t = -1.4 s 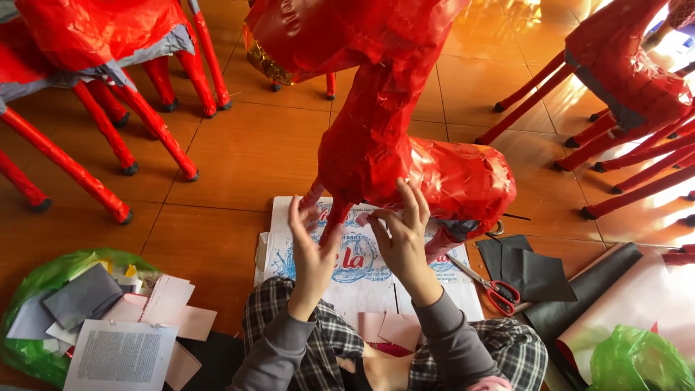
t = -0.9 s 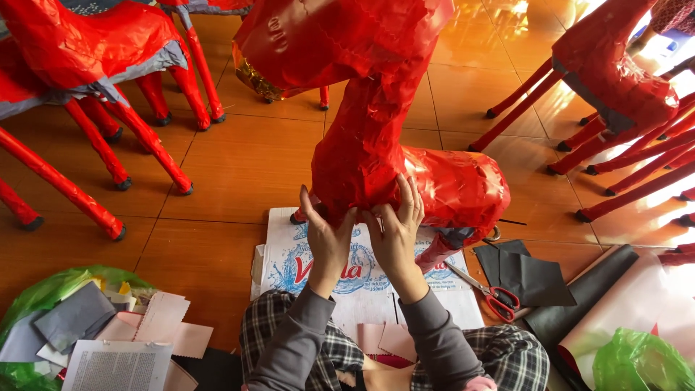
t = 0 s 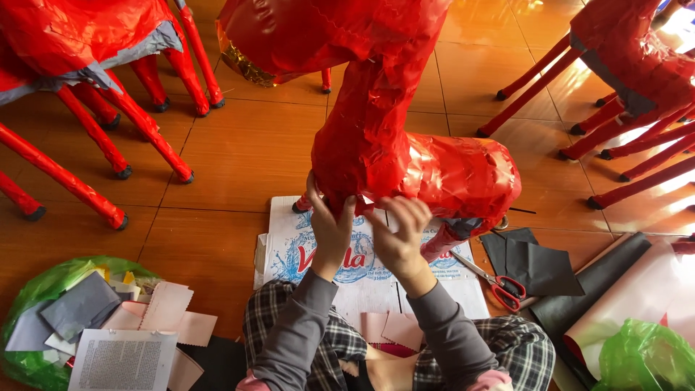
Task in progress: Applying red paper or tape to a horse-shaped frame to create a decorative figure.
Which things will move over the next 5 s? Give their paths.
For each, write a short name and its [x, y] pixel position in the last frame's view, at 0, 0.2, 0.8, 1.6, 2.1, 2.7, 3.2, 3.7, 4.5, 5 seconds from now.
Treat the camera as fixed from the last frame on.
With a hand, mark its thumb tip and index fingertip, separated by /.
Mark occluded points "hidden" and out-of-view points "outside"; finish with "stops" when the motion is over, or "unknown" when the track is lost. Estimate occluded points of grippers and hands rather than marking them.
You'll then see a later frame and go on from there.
left hand: [353, 194]/[313, 169] [351, 195]/[312, 171] [359, 205]/[316, 170] [361, 211]/[308, 174] [347, 227]/[361, 205] [356, 208]/[343, 204] [359, 230]/[349, 225] [361, 229]/[349, 206] [339, 216]/[341, 217] [336, 210]/[345, 223]
right hand: [366, 213]/[366, 218] [378, 197]/[378, 198] [367, 213]/[354, 206] [376, 228]/[368, 226] [314, 265]/[316, 230] [306, 248]/[312, 242] [311, 244]/[314, 243] [329, 250]/[340, 223] [348, 215]/[349, 214] [361, 221]/[357, 225]

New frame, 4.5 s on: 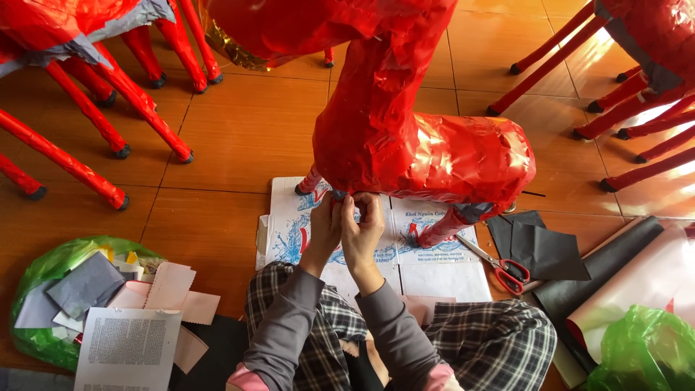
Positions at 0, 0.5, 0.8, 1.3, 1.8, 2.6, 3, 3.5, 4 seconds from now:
red paper horse figure: [392, 133] [389, 135] [387, 131] [388, 130] [393, 129] outside outside outside [508, 13]
left hand: [341, 200]/[343, 200] [338, 195]/[348, 208] [339, 196]/[348, 209] [336, 195]/[348, 209] [270, 232]/[282, 229] [359, 240]/[357, 245] [360, 243]/[357, 248] [361, 247]/[358, 248] [362, 238]/[360, 243]
right hand: [351, 199]/[352, 198] [364, 207]/[360, 210] [360, 187]/[346, 187] [346, 194]/[353, 206] [324, 198]/[325, 196] [426, 15]/[437, 17] [427, 20]/[440, 20] [433, 26]/[437, 24] [398, 152]/[396, 158]

